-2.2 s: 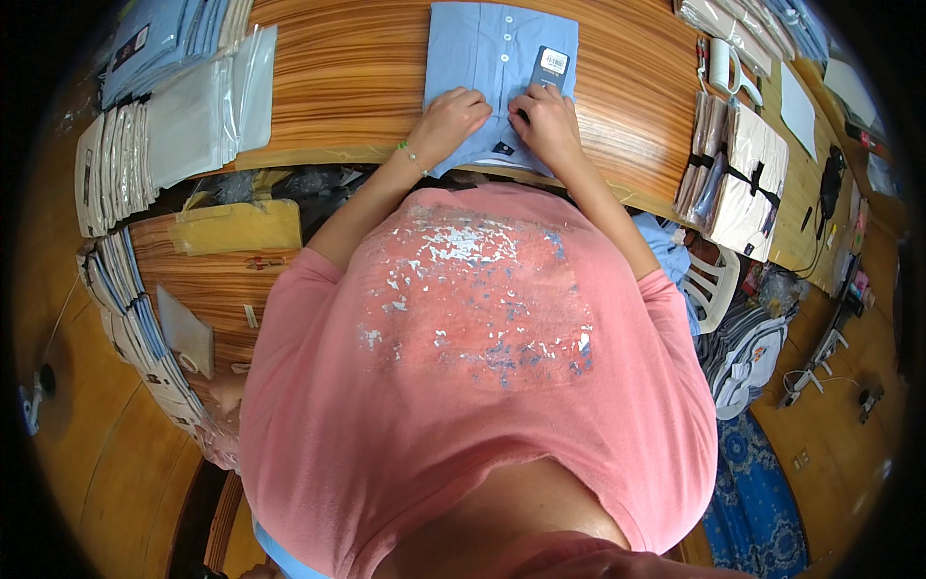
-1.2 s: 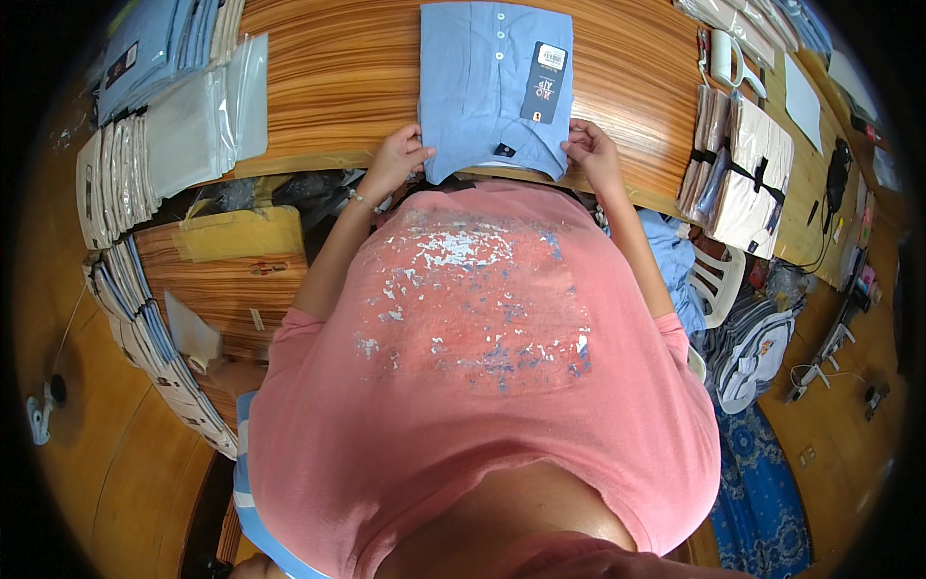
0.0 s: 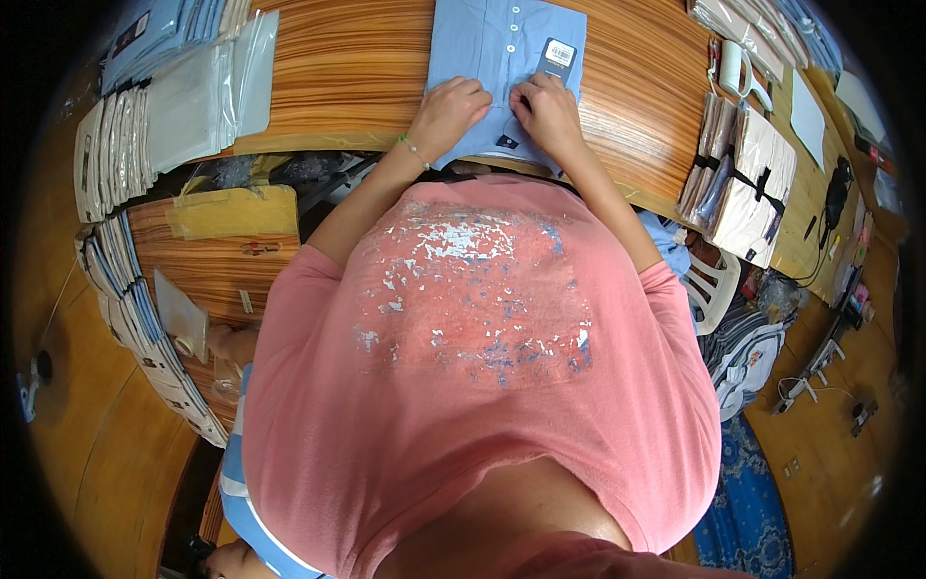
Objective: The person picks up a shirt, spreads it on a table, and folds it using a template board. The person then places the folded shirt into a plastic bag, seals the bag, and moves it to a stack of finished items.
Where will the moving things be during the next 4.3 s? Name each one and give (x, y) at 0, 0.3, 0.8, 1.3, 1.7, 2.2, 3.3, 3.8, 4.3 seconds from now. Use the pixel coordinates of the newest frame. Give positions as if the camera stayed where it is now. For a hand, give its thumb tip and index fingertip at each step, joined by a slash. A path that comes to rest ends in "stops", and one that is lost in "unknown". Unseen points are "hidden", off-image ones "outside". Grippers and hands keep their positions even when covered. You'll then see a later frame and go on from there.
clear plastic bag: hidden hidden hidden hidden hidden (215, 100) (163, 79) outside outside
left hand: (487, 109)/(486, 104) (487, 108)/(493, 100) (486, 108)/(493, 104) (431, 105)/(424, 94) (214, 99)/(198, 102) (226, 93)/(212, 92) (230, 81)/(214, 77) (191, 84)/(180, 87) outside
right hand: (517, 101)/(517, 100) (517, 101)/(517, 100) (516, 100)/(517, 98) (557, 75)/(576, 57) (507, 28)/(511, 8) (220, 82)/(212, 79) (194, 20)/(197, 18) unknown

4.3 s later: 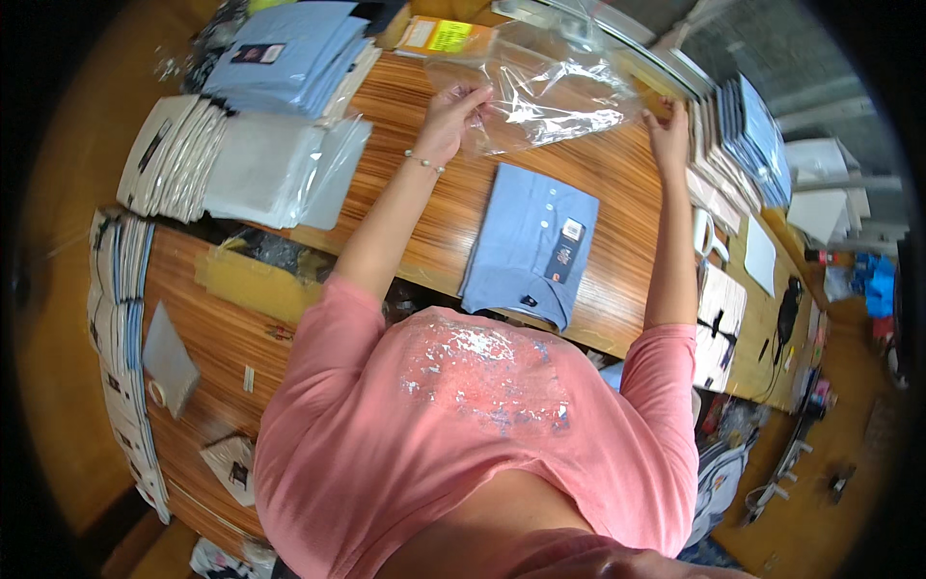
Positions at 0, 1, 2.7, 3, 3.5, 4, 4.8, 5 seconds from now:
clear plastic bag: (538, 90) (568, 144) (548, 133) (554, 134) (546, 131) (549, 158) (542, 175) (541, 179)
left hand: (483, 92)/(489, 93) (528, 152)/(533, 144) (497, 166)/(494, 160) (497, 169)/(495, 162) (495, 173)/(492, 167) (490, 195)/(481, 177) stops
right hand: (643, 102)/(652, 98) (614, 186)/(606, 182) (578, 203)/(578, 202) (579, 205)/(576, 201) (575, 203)/(572, 198) (587, 239)/(589, 243) (557, 289)/(558, 293) (556, 282)/(556, 287)

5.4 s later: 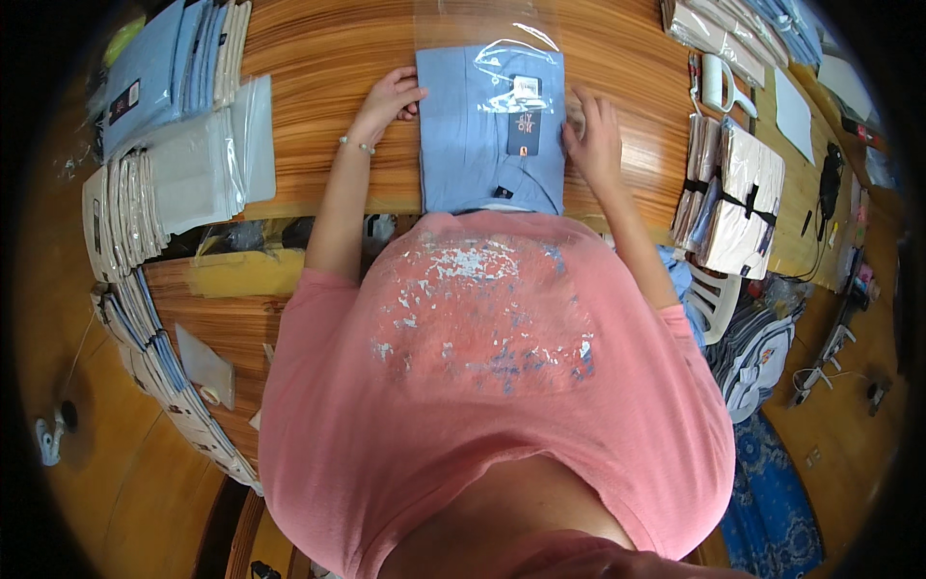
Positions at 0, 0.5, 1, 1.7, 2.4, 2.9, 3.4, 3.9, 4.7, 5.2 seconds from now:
folded light blue shirt with tag: (491, 130) (491, 130) (490, 131) (484, 141) (490, 38) (496, 29) (491, 35) stops
clear plastic bag: (489, 61) (492, 104) (492, 123) (486, 142) (492, 52) (498, 36) (493, 44) stops
red-handled thread snips: (693, 72) (693, 72) (693, 72) (693, 72) (693, 72) (696, 70) (655, 80) (526, 114) (528, 104) (503, 89)
left hand: (427, 90)/(418, 74) (426, 158)/(426, 144) (425, 175)/(422, 166) (434, 221)/(436, 219) (505, 141)/(514, 124) (489, 84)/(500, 72) (499, 84)/(501, 80) (504, 88)/(497, 84) (499, 74)/(492, 73) (494, 72)/(492, 70)
right hand: (571, 112)/(571, 101) (571, 188)/(563, 176) (556, 162)/(554, 155) (545, 215)/(545, 205) (525, 95)/(527, 91) (667, 62)/(686, 59) (654, 89)/(662, 78) (514, 120)/(520, 99) (526, 109)/(537, 97) (505, 96)/(516, 88)

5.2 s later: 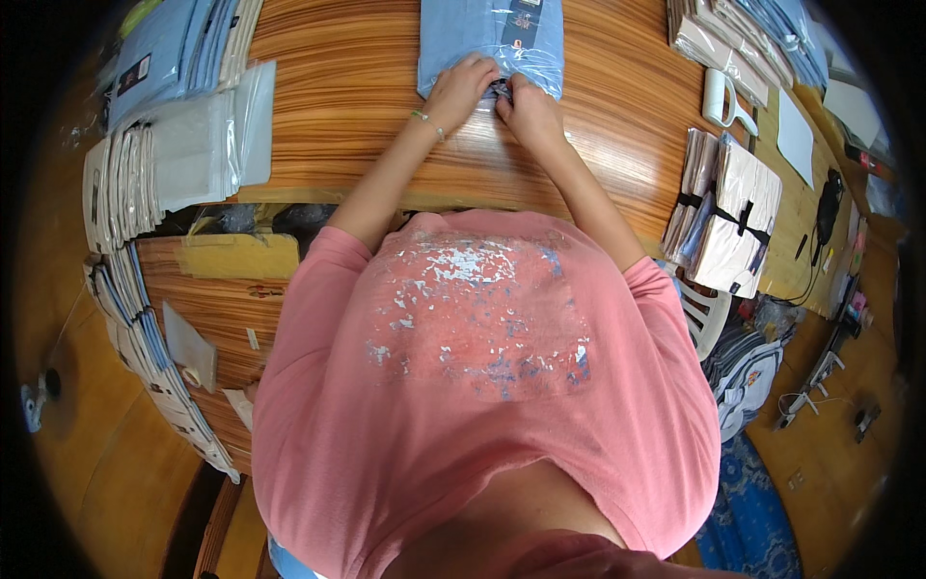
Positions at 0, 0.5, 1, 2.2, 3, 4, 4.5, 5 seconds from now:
folded light blue shirt with tag: (491, 38) (489, 34) (490, 37) (472, 99) (498, 46) (497, 43) (495, 55) (490, 71)
clear plastic bag: (491, 45) (490, 41) (490, 52) (471, 103) (496, 61) (495, 57) (493, 74) (489, 86)
red-handled thread snips: (501, 90) (499, 88) (617, 108) (673, 116) stops
left hand: (495, 73)/(492, 71) (494, 72)/(491, 71) (485, 183)/(481, 178) (477, 172)/(480, 114) (491, 136)/(492, 128) (508, 143)/(498, 111) (485, 191)/(475, 165) (524, 110)/(540, 98)
right hand: (504, 97)/(515, 90) (505, 97)/(513, 91) (610, 109)/(616, 105) (501, 157)/(496, 135) (516, 124)/(514, 105) (503, 95)/(489, 76) (498, 112)/(493, 87) (446, 154)/(437, 139)

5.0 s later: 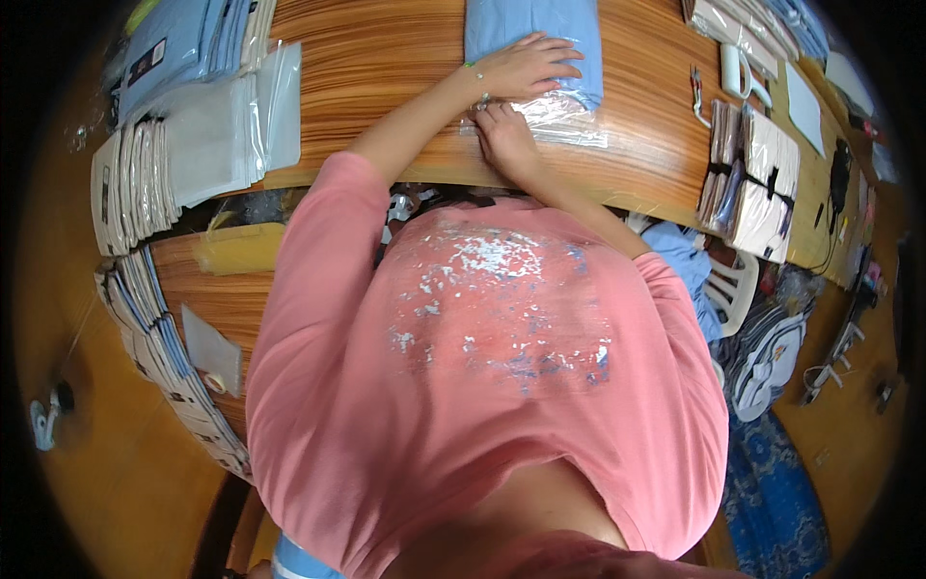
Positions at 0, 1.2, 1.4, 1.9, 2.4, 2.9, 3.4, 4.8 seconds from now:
folded light blue shirt with tag: (532, 43) (538, 38) (540, 39) (539, 37) (539, 27) (546, 26) (544, 31) (537, 35)
clear plastic bag: (532, 58) (538, 56) (540, 55) (536, 57) (539, 45) (549, 43) (541, 48) (537, 38)
left hand: (561, 84)/(576, 72) (550, 95)/(567, 82) (551, 98)/(567, 83) (549, 97)/(567, 84) (546, 97)/(564, 84) (544, 97)/(563, 85) (542, 101)/(565, 90) (466, 62)/(464, 60)
right hand: (485, 130)/(475, 115) (544, 150)/(543, 140) (547, 159)/(544, 149) (562, 197)/(551, 179) (586, 170)/(587, 162) (583, 169)/(585, 159) (608, 189)/(606, 174) (599, 74)/(597, 81)

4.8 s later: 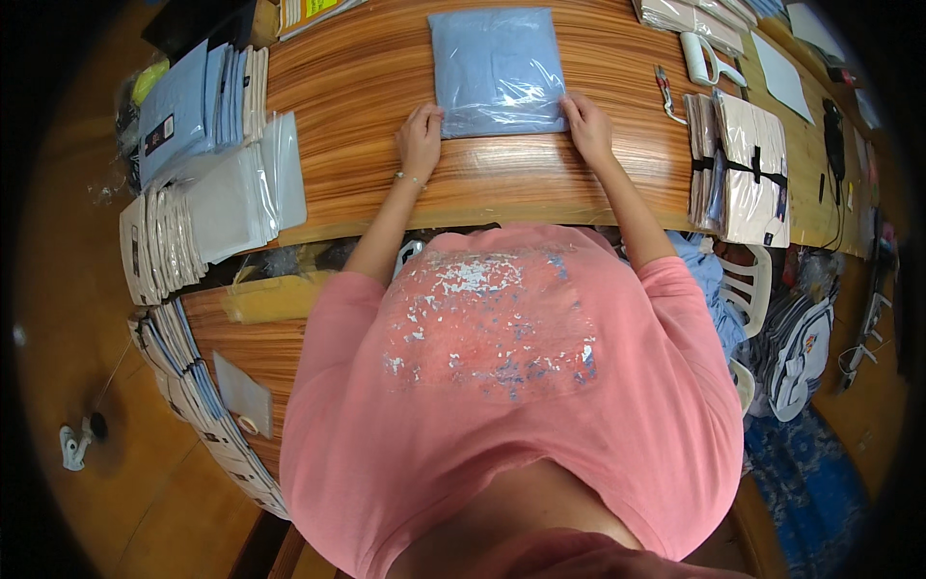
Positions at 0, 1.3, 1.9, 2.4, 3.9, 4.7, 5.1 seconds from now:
folded light blue shirt with tag: (498, 72) (502, 59) (501, 59) (501, 67) (525, 71) (521, 76) (515, 71)
clear plastic bag: (498, 75) (502, 61) (501, 59) (501, 67) (525, 71) (521, 76) (515, 71)
left hand: (439, 112)/(438, 109) (441, 53)/(438, 61) (454, 57)/(445, 56) (447, 86)/(438, 62) (508, 16)/(504, 4) (510, 16)/(505, 3) (521, 38)/(500, 5)
right hand: (563, 97)/(565, 104) (564, 79)/(560, 80) (556, 82)/(561, 80) (559, 94)/(563, 75) (511, 15)/(518, 4) (510, 17)/(516, 5) (539, 25)/(548, 4)

